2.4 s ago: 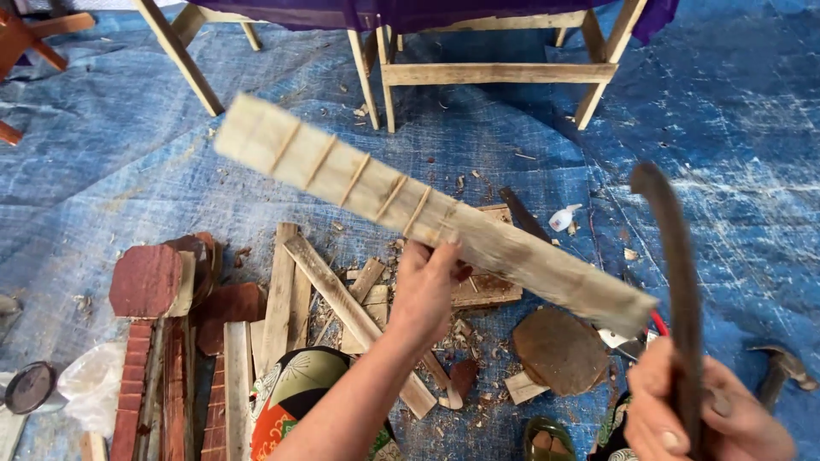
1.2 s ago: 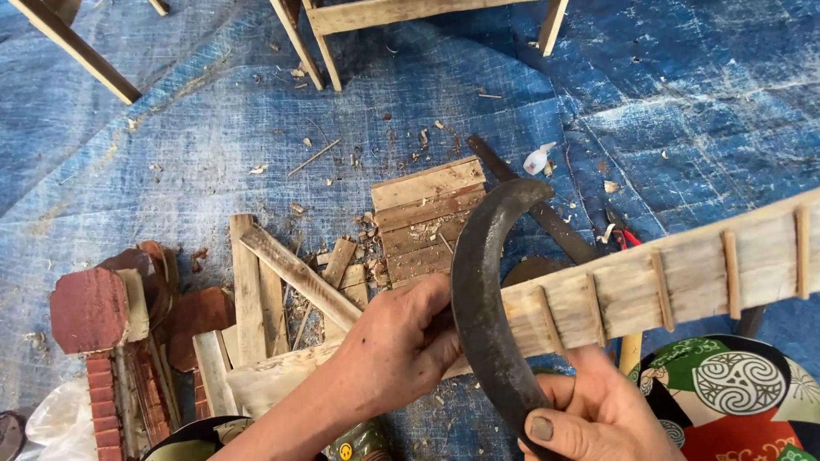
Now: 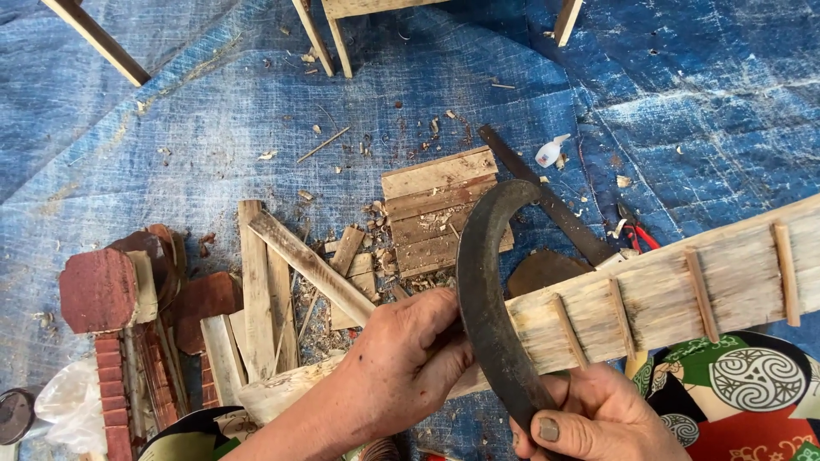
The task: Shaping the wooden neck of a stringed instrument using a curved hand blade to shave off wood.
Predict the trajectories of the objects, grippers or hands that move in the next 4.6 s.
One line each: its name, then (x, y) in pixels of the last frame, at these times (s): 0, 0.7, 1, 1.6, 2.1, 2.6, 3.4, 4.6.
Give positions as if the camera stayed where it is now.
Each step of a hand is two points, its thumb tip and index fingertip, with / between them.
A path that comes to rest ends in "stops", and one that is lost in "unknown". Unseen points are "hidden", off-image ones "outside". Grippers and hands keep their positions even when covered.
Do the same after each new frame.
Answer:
pale wooden instrument neck with frets: (536, 333) (531, 335) (529, 338) (535, 347) (549, 343) (543, 342) (539, 349) (545, 346)
curved dark metal hand blade: (483, 311) (480, 314) (479, 317) (474, 315) (487, 303) (478, 318) (468, 321) (479, 323)
left hand: (472, 349)/(476, 335) (465, 349)/(469, 338) (465, 355)/(473, 338) (483, 384)/(485, 362) (483, 367)/(495, 345) (483, 365)/(487, 342) (481, 383)/(486, 354) (488, 375)/(488, 348)
right hand: (537, 422)/(524, 433) (533, 421)/(523, 439) (536, 423)/(543, 448) (535, 402)/(518, 405) (542, 398)/(530, 370) (544, 411)/(530, 409) (536, 404)/(518, 404) (544, 417)/(529, 427)

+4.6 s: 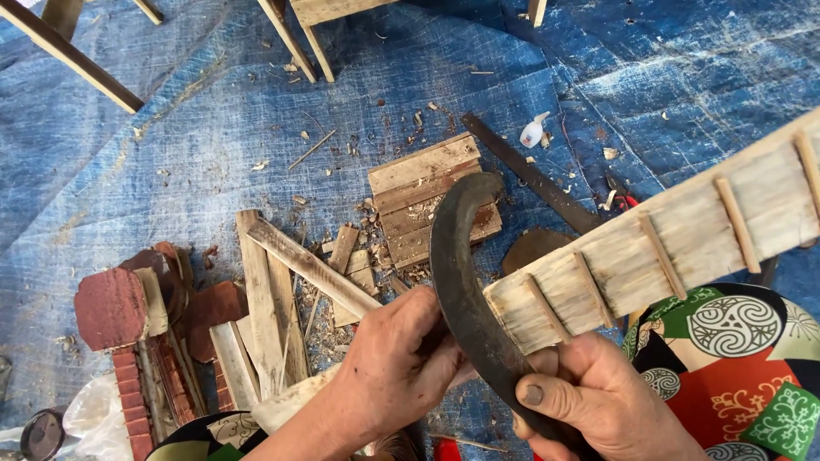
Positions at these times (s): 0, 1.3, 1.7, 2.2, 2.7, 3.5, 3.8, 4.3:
pale wooden instrument neck with frets: (518, 315) (503, 306) (514, 292) (505, 316) (507, 329) stops
curved dark metal hand blade: (463, 302) (509, 288) (484, 291) (520, 300) (541, 292) (561, 291) (551, 290) (542, 285)
left hand: (467, 348)/(463, 321) (481, 324)/(470, 286) (469, 329)/(466, 289) (493, 319)/(468, 322) (483, 351)/(466, 339) (489, 359)/(462, 356) (486, 358)/(471, 335) (489, 359)/(467, 343)
right hand: (529, 385)/(517, 397) (564, 342)/(557, 333) (531, 353)/(503, 297) (581, 359)/(520, 328) (618, 361)/(602, 413) (592, 393)/(544, 299) (612, 389)/(542, 320) (596, 382)/(534, 295)

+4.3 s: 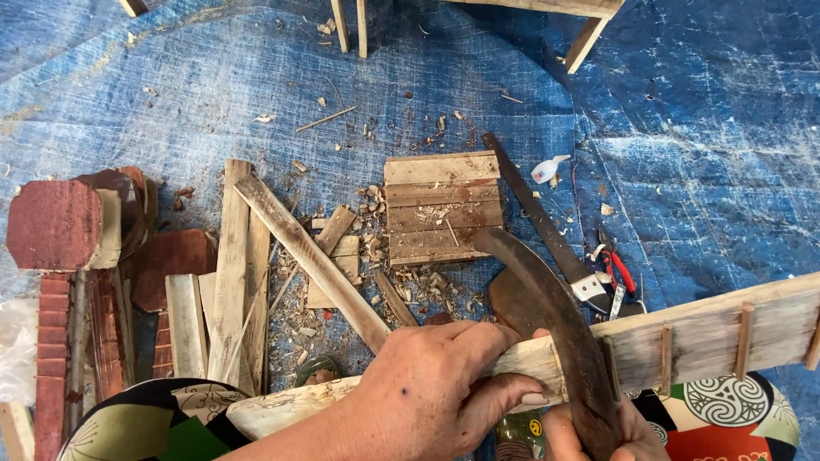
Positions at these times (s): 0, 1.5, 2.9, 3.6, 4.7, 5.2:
pale wooden instrument neck with frets: (548, 366) (546, 368) (562, 377) (547, 354) (541, 378) (534, 347)
curved dark metal hand blade: (568, 327) (522, 337) (502, 335) (528, 313) (583, 338) (536, 330)
left hand: (530, 394)/(506, 372) (514, 388)/(500, 358) (518, 407)/(509, 357) (517, 378)/(504, 339) (503, 344)/(513, 348) (510, 390)/(508, 351)
right hand: (616, 437)/(550, 334) (571, 452)/outside (548, 454)/(507, 394) (602, 441)/(585, 439) (635, 460)/outside (587, 455)/(529, 343)

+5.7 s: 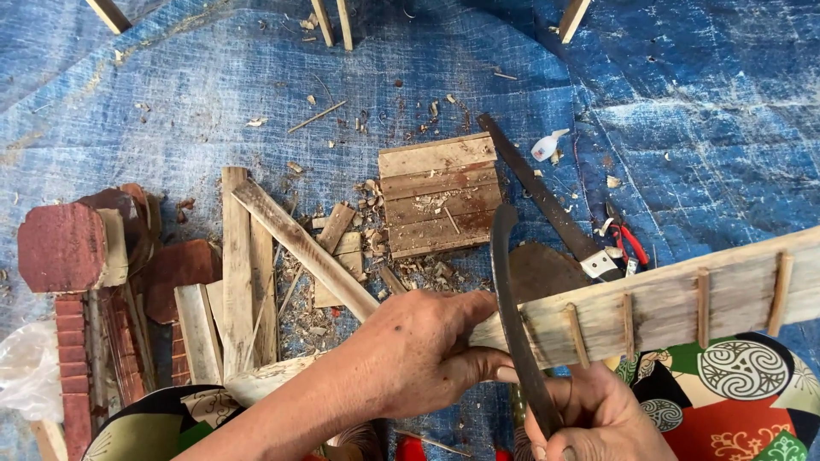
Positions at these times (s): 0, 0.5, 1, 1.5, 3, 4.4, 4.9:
pale wooden instrument neck with frets: (538, 333) (543, 333) (526, 330) (508, 319) (476, 175) (518, 179) (518, 178)
curved dark metal hand blade: (510, 315) (499, 310) (542, 309) hidden (497, 160) (555, 160) (556, 155)
left hand: (505, 377)/(494, 344) (490, 363)/(480, 343) (509, 364)/(485, 332) (499, 350)/(476, 324) (455, 247)/(438, 140) (506, 236)/(500, 140) (507, 236)/(497, 139)
right hand: (553, 437)/(534, 362) (528, 411)/(534, 366) (589, 414)/(540, 322) unknown

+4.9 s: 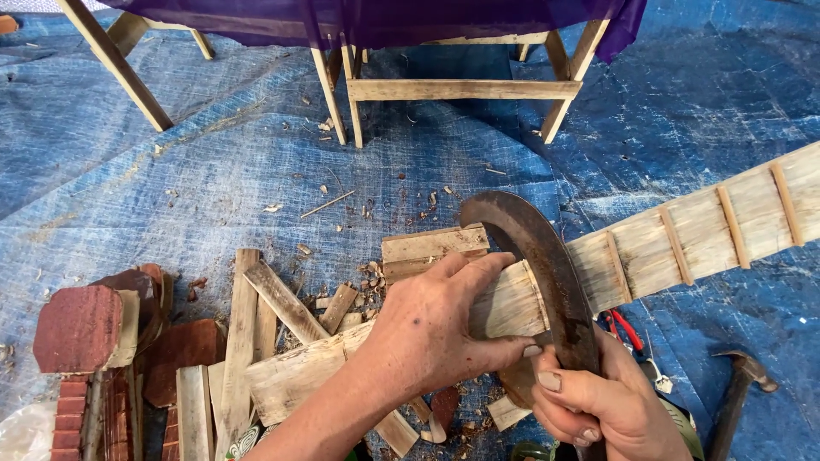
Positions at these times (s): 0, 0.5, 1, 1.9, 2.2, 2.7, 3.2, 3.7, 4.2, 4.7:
pale wooden instrument neck with frets: (523, 297) (524, 300) (526, 301) (536, 317) (536, 323) (528, 309) stops
left hand: (515, 352)/(503, 261) (519, 353)/(505, 263) (528, 363)/(503, 272) (531, 369)/(515, 282) (533, 368)/(517, 285) (517, 348)/(495, 281) stops
right hand: (550, 379)/(545, 376) (551, 380)/(544, 369) (549, 378)/(533, 361) (553, 389)/(528, 361) (558, 387)/(530, 370) (559, 392)/(573, 406) (553, 386)/(552, 392) (546, 385)/(532, 372) (562, 386)/(578, 409) (548, 385)/(543, 386)

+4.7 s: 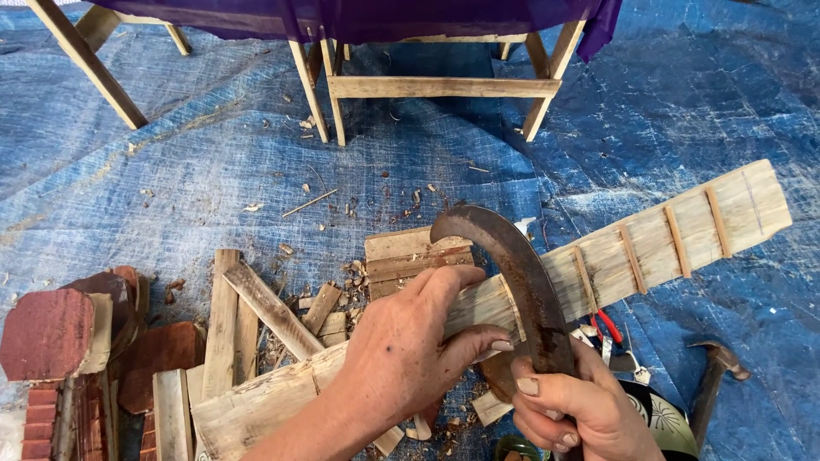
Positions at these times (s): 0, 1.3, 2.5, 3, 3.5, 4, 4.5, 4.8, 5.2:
left hand: (498, 341)/(474, 279) (498, 335)/(470, 282) (498, 340)/(476, 290) (501, 343)/(487, 292) (502, 343)/(481, 285) stops
right hand: (529, 381)/(524, 382) (529, 382)/(520, 372) (519, 388)/(504, 347) (532, 385)/(503, 339) (539, 382)/(535, 385) (533, 384)/(514, 346) (528, 384)/(510, 340) stops

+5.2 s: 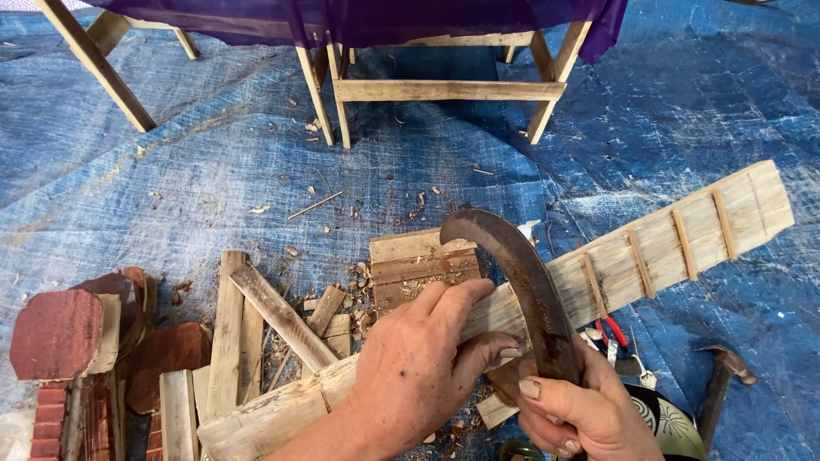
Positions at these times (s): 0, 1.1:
pale wooden instrument neck with frets: (505, 312) (467, 298)
curved dark metal hand blade: (530, 282) (724, 264)
left hand: (506, 343)/(484, 288) (483, 325)/(446, 260)
right hand: (531, 387)/(515, 341) (727, 409)/(661, 378)

